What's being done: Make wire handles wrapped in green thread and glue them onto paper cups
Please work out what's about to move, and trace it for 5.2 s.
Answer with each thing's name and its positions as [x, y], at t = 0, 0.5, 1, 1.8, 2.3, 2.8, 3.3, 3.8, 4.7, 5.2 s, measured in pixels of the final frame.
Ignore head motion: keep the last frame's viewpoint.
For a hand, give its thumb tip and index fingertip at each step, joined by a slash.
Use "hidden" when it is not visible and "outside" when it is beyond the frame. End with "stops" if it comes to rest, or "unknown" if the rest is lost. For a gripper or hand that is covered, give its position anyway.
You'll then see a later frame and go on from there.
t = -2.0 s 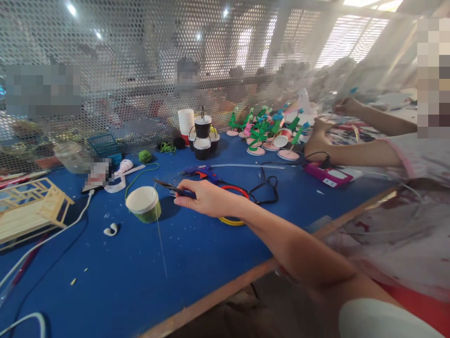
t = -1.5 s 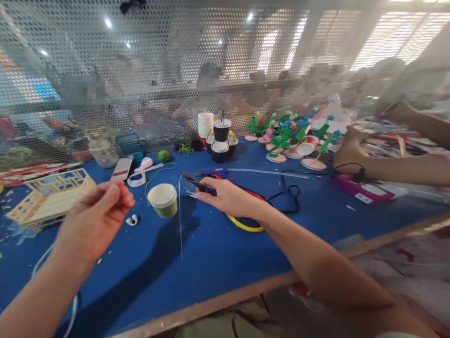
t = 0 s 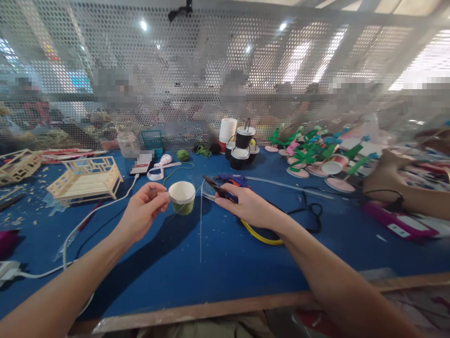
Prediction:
dark-handled pliers: [220, 190] [217, 192] [215, 197] [215, 200] [214, 202] [213, 203] [216, 200] stops
thin silver wire: [201, 212] [200, 216] [197, 215] [182, 220] [190, 215] [189, 218] [196, 218] [189, 212] [197, 209] [198, 209]
left hand: [170, 194]/[167, 193] [168, 200]/[161, 212] [203, 197]/[194, 205] [199, 201]/[190, 207] [202, 197]/[189, 202] [200, 198]/[190, 202] [203, 195]/[193, 207] [199, 195]/[196, 202] [197, 191]/[200, 200] [205, 197]/[192, 205]
right hand: [216, 199]/[217, 201] [214, 202]/[215, 203] [211, 206]/[211, 207] [211, 210]/[211, 212] [209, 211]/[210, 208] [209, 213]/[209, 210] [211, 208]/[212, 209] [212, 207]/[213, 209] [210, 210]/[211, 210] [212, 206]/[214, 207]

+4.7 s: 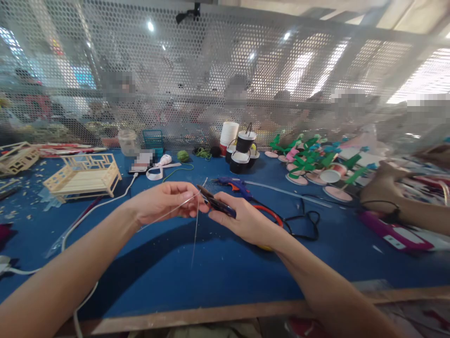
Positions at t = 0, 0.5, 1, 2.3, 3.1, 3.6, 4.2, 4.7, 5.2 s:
thin silver wire: [196, 211] [197, 211] [185, 212] [193, 209] [197, 204] [196, 191] [198, 194] stops
green paper cup: [183, 202] [183, 202] [183, 202] [183, 202] [183, 202] [183, 202] [162, 182] [175, 184] [175, 184]
left hand: [197, 192]/[200, 202] [204, 199]/[191, 207] [199, 199]/[195, 204] [198, 198]/[189, 203] [200, 195]/[194, 206] [200, 200]/[190, 206] [168, 186]/[160, 168] [180, 181]/[178, 178] [195, 195]/[196, 209]

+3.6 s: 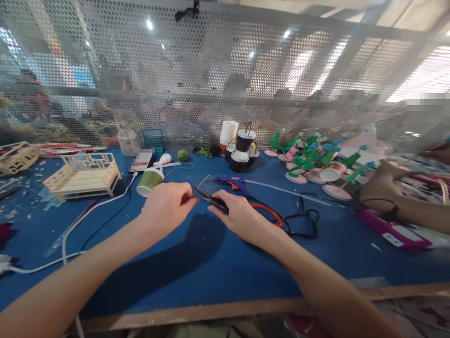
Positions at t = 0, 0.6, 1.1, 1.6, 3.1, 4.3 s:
thin silver wire: [195, 190] [198, 194] [197, 193] [195, 195] [198, 199] [198, 190]
green paper cup: [150, 182] [162, 181] [176, 181] stops
left hand: [200, 199]/[190, 205] [168, 185]/[160, 168] [180, 180]/[178, 177] [195, 194]/[195, 208] [203, 203]/[193, 210] [200, 195]/[192, 200]

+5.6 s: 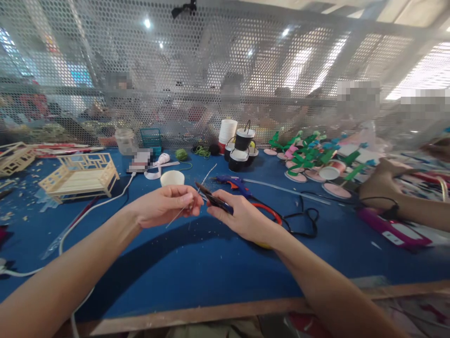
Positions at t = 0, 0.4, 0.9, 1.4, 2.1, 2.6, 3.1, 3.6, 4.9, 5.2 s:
thin silver wire: [198, 189] [201, 184] [201, 183] [199, 189] [201, 188] [200, 186] [201, 186] [205, 177] [206, 176] [202, 177]
left hand: [195, 193]/[196, 204] [197, 197]/[191, 204] [197, 200]/[189, 205] [201, 202]/[192, 209] [201, 202]/[193, 207] [195, 195]/[193, 204] [199, 193]/[196, 203] [200, 198]/[191, 204] stops
right hand: [209, 207]/[210, 209] [209, 206]/[210, 206] [209, 205]/[210, 205] [210, 206]/[210, 208] [210, 204]/[211, 206] [210, 203]/[210, 205] [211, 201]/[212, 204] [212, 200]/[213, 201] [212, 200]/[213, 199] [206, 214]/[207, 205]

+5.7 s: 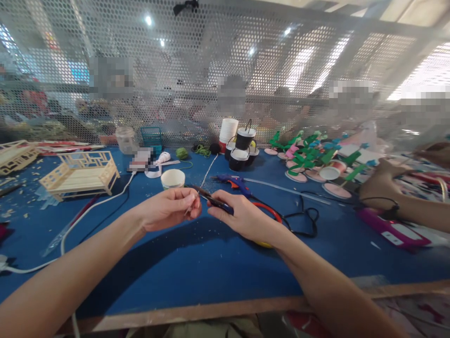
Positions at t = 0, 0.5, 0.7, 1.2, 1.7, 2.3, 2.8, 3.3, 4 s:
thin silver wire: [205, 178] [207, 176] [207, 177] [209, 174] [209, 174] [209, 169] stops
left hand: [200, 196]/[194, 208] [197, 192]/[199, 202] [203, 199]/[194, 207] [198, 193]/[198, 203] [199, 192]/[197, 202] [196, 195]/[188, 202] [197, 193]/[190, 207] [193, 184]/[192, 201] [198, 193]/[191, 202]
right hand: [209, 208]/[210, 209] [210, 205]/[211, 206] [210, 205]/[211, 207] [211, 203]/[211, 205] [211, 201]/[212, 203] [210, 199]/[210, 198] [207, 200]/[208, 203] [206, 198]/[206, 199] [206, 201]/[206, 198]

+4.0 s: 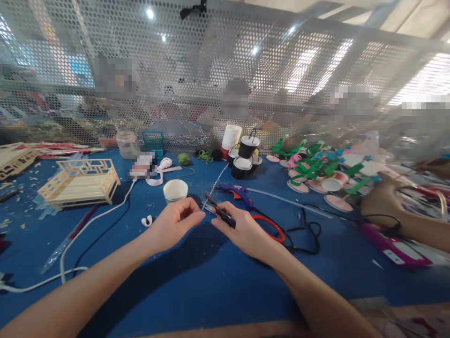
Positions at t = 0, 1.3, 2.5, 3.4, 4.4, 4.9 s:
dark-handled pliers: [220, 211] [215, 215] [217, 215] [236, 201] [220, 213] [218, 213]
thin silver wire: [216, 184] [212, 185] [214, 186] [198, 185] [201, 206] [199, 209]
left hand: [205, 212]/[197, 221] [202, 212]/[194, 219] [205, 212]/[200, 228] [194, 201]/[197, 207] [204, 203]/[202, 210] [201, 205]/[200, 213]
right hand: [212, 219]/[211, 214] [212, 220]/[212, 220] [211, 222]/[212, 223] [225, 216]/[217, 207] [212, 222]/[211, 209] [212, 223]/[212, 210]

